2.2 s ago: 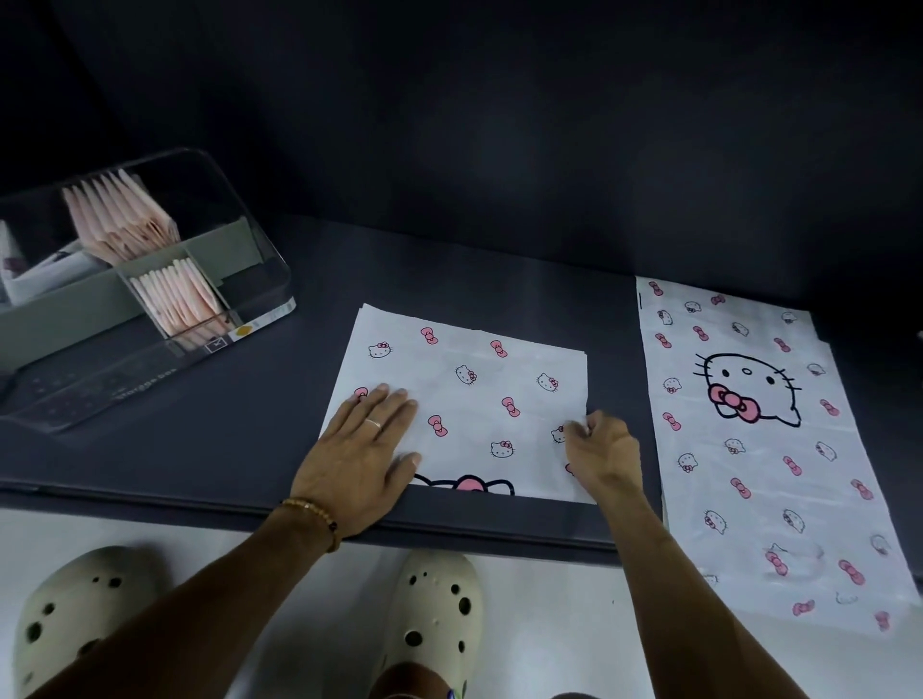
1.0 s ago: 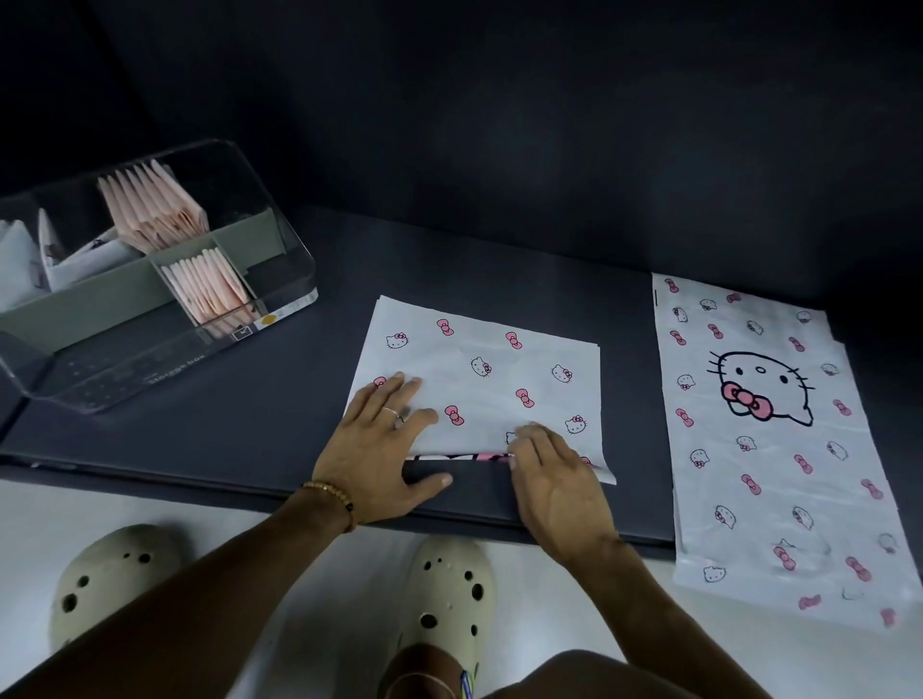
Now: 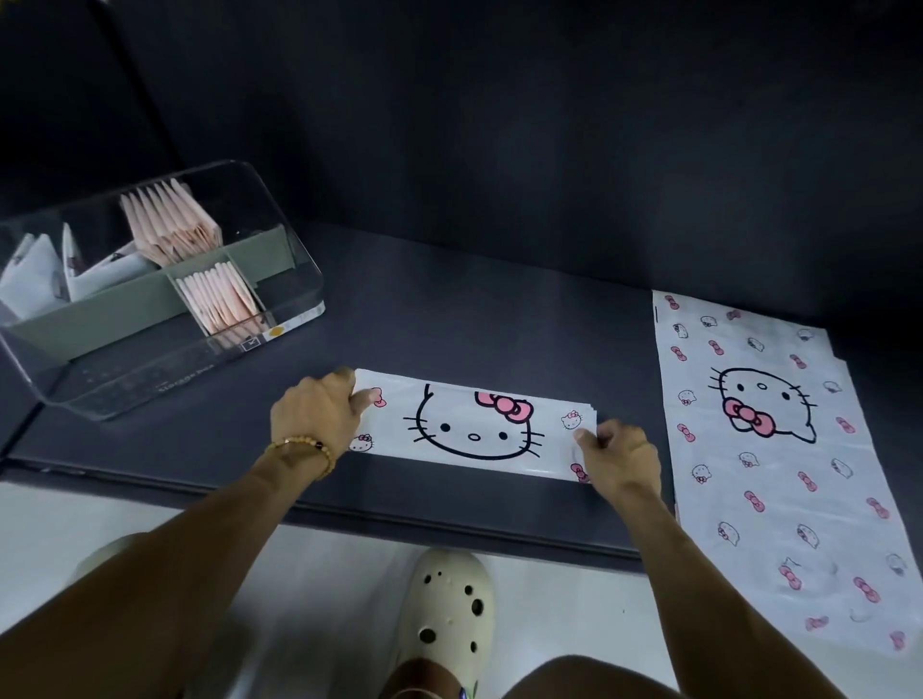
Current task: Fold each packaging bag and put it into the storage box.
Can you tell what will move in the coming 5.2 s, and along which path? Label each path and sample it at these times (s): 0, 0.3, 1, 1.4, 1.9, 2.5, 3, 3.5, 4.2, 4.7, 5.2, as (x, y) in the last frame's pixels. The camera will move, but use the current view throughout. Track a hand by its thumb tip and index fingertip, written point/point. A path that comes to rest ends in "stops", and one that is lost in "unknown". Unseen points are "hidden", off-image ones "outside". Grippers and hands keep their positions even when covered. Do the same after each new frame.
white Hello Kitty plastic bag: (472, 427) (476, 427) (485, 426) (475, 425) (484, 421) (472, 393) (461, 401) (461, 410) (476, 416) (463, 404) (474, 419)
left hand: (373, 383)/(339, 393) (361, 419)/(372, 384) (391, 432)/(391, 379) (397, 430)/(396, 373) (397, 478)/(410, 415) (415, 439)/(410, 418) (424, 410)/(410, 429) (428, 406)/(416, 420) (449, 426)/(434, 393) (495, 437)/(512, 391) (444, 398)/(457, 359)
right hand: (581, 428)/(588, 450) (579, 422)/(589, 432) (417, 423)/(416, 387) (529, 432)/(542, 386) (481, 470)/(481, 445) (469, 433)/(466, 453) (504, 420)/(495, 437) (497, 416)/(493, 420) (502, 444)/(524, 415) (501, 452)/(526, 413) (497, 457)/(518, 415)

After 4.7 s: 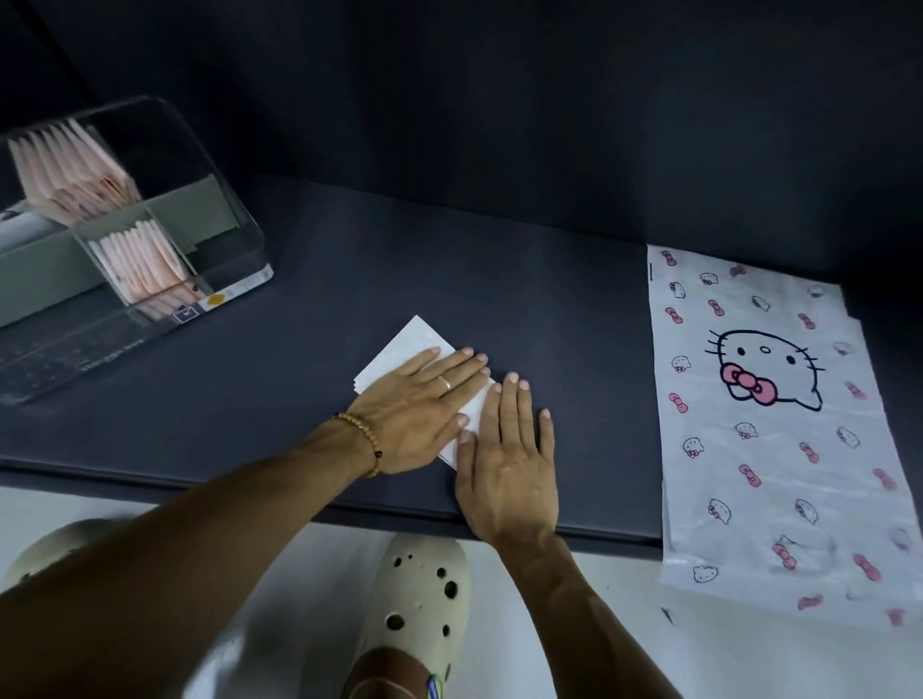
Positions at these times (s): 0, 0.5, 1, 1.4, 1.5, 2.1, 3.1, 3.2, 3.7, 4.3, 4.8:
white Hello Kitty plastic bag: (428, 378) (440, 394) (415, 425) (408, 400) (408, 395) (411, 401) (408, 397) (407, 396) (418, 415) (274, 367) outside
left hand: (464, 413)/(484, 362) (408, 371)/(423, 327) (411, 489)/(419, 428) (387, 424)/(402, 408) (386, 408)/(374, 429) (373, 402)/(395, 360) (368, 382)/(388, 337) (360, 365)/(377, 329) (432, 405)/(411, 379) (296, 325)/(284, 350) outside
right hand: (470, 429)/(499, 385) (465, 436)/(491, 388) (455, 498)/(447, 466) (438, 448)/(449, 427) (458, 414)/(461, 421) (449, 380)/(457, 402) (453, 417)/(467, 375) (451, 417)/(465, 374) (454, 417)/(465, 378) (321, 319)/(329, 344) (98, 189)/(75, 196)

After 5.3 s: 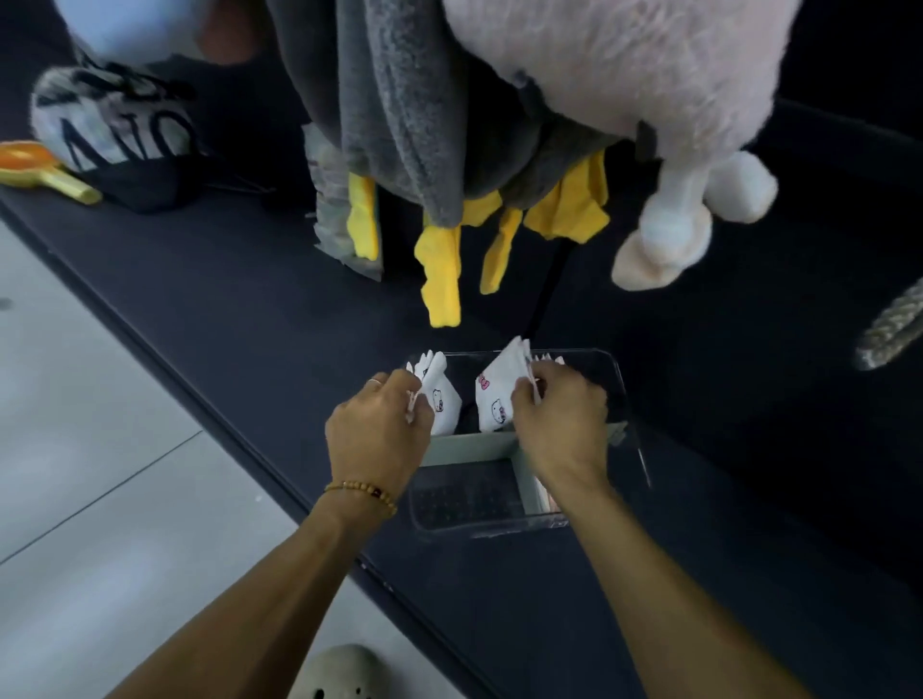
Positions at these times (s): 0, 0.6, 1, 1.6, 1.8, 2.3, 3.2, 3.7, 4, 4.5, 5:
white Hello Kitty plastic bag: (502, 386) (467, 394) (527, 422) hidden hidden hidden hidden hidden hidden hidden hidden
left hand: (416, 400)/(414, 397) (435, 404)/(433, 389) (617, 540)/(620, 526) outside outside outside outside (743, 612)/(739, 623) (685, 667)/(662, 669) outside outside
right hand: (527, 379)/(525, 398) (488, 372)/(475, 380) (866, 593)/(834, 574) outside outside outside outside outside outside outside outside

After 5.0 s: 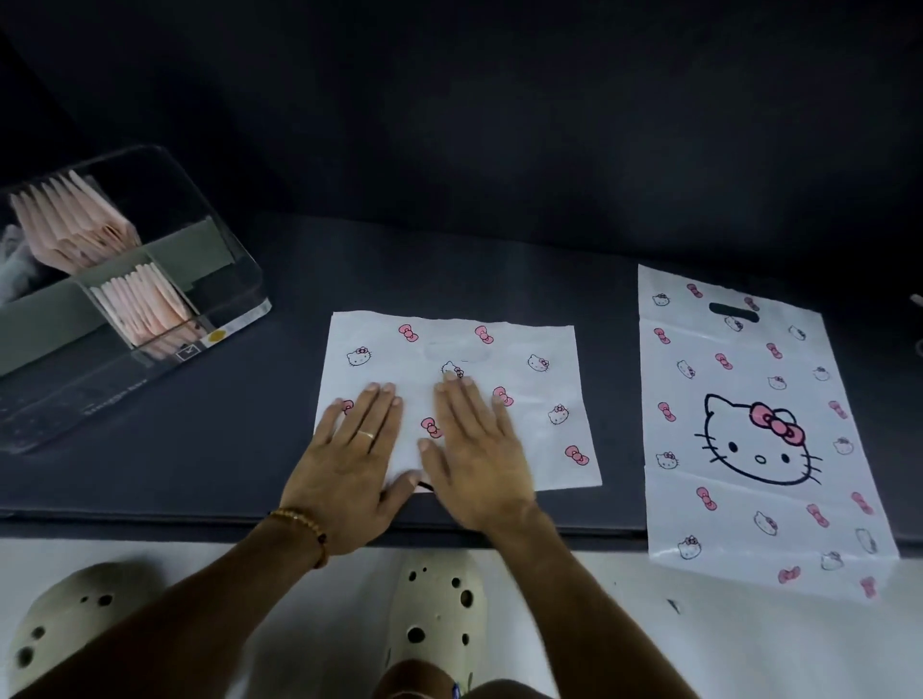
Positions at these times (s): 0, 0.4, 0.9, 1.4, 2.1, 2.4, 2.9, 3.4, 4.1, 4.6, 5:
white Hello Kitty plastic bag: (456, 401) (461, 403) (457, 398) (436, 394) (440, 390) (445, 400) (446, 398) (437, 416) (437, 412) (425, 406) (421, 406)
left hand: (410, 472)/(389, 405) (472, 443)/(473, 392) (455, 411)/(452, 346) (399, 380)/(380, 317) (401, 382)/(379, 316) (402, 383)/(380, 319) (400, 462)/(414, 420) (322, 385)/(289, 419) (313, 428)/(351, 381) (350, 427)/(349, 364) (348, 433)/(344, 363)
right hand: (431, 436)/(449, 387) (511, 439)/(553, 382) (512, 440)/(552, 377) (490, 418)/(528, 366) (499, 373)/(509, 321) (539, 386)/(560, 337) (507, 457)/(519, 451) (562, 408)/(575, 431) (558, 384)/(569, 396) (347, 408)/(349, 366) (426, 409)/(429, 355)

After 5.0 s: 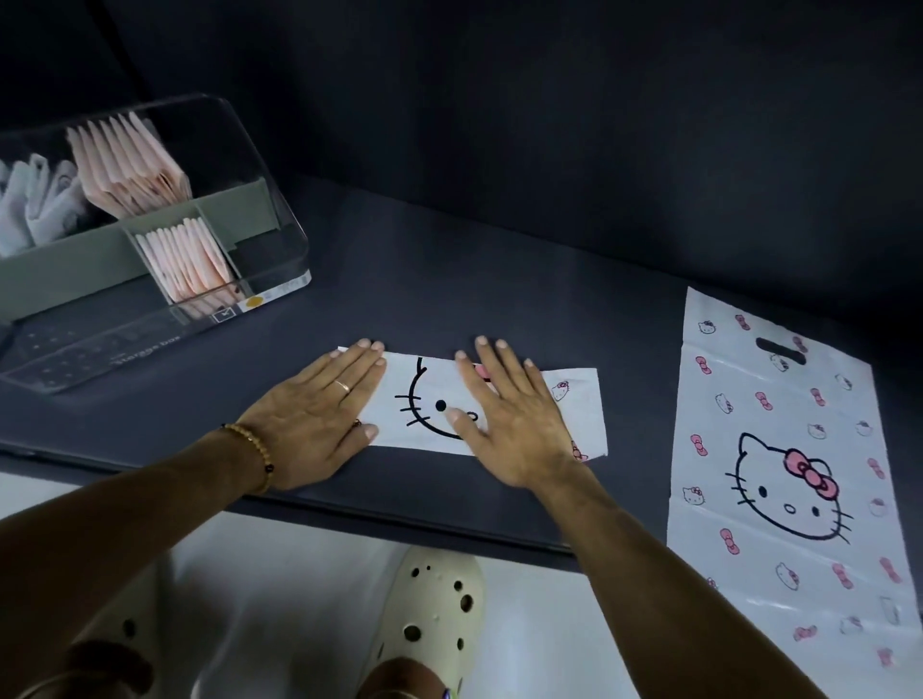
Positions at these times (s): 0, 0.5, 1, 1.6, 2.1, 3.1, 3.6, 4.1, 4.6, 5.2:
white Hello Kitty plastic bag: (461, 408) (468, 405) (482, 407) (480, 408) (480, 387) (456, 391) (452, 425) (441, 405) (458, 416) (425, 427)
left hand: (376, 421)/(379, 348) (378, 421)/(383, 349) (377, 417)/(381, 352) (383, 465)/(402, 412) (391, 437)/(384, 403) (434, 418)/(405, 407) (418, 429)/(411, 394) (464, 456)/(488, 392) (466, 463)/(458, 349) (428, 453)/(414, 419)
right hand: (456, 407)/(465, 351) (480, 407)/(484, 352) (526, 400)/(526, 352) (448, 477)/(462, 443) (454, 442)/(453, 434) (497, 388)/(495, 399) (474, 472)/(508, 428) (464, 475)/(508, 423) (464, 475)/(504, 423) (461, 478)/(455, 445)

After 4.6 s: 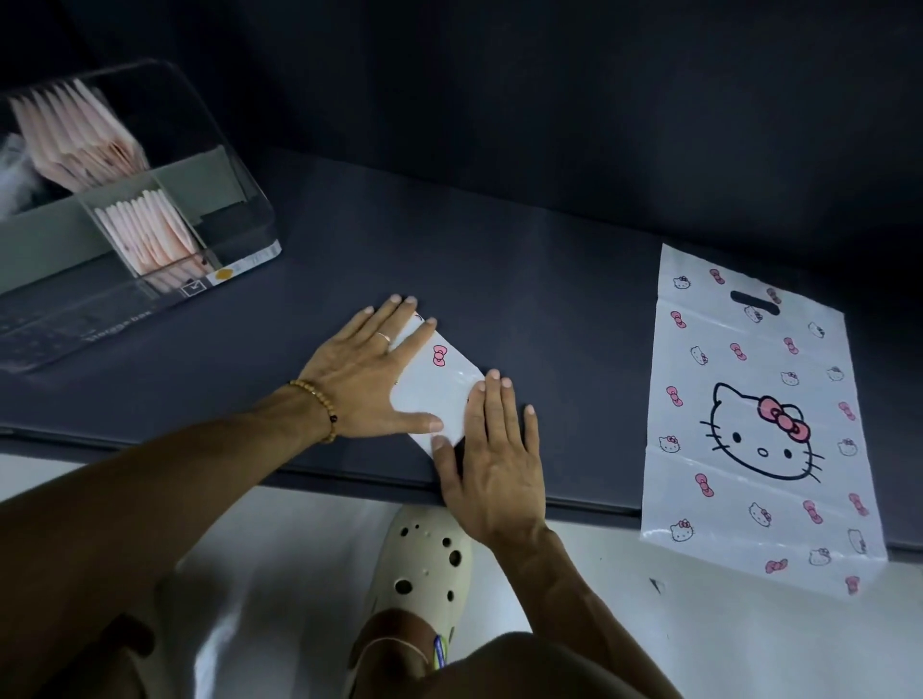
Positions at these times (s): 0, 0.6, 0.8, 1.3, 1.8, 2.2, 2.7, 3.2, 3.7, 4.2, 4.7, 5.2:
white Hello Kitty plastic bag: (433, 378) (399, 388) (390, 385) (392, 372) (413, 377) (395, 368) (377, 366) (391, 378) (272, 302) (57, 123) outside outside
left hand: (441, 422)/(430, 312) (401, 411)/(388, 382) (388, 441)/(381, 405) (353, 362)/(339, 337) (402, 377)/(405, 327) (408, 371)/(412, 338) (332, 335)/(339, 298) (404, 370)/(380, 346) (255, 249)/(238, 304) outside outside outside
right hand: (440, 433)/(479, 383) (437, 436)/(431, 405) (412, 421)/(420, 404) (423, 358)/(434, 384) (433, 383)/(436, 340) (426, 382)/(436, 343) (423, 385)/(434, 343) (430, 381)/(439, 340) (288, 264)/(294, 297) (101, 107)/(100, 110) outside outside

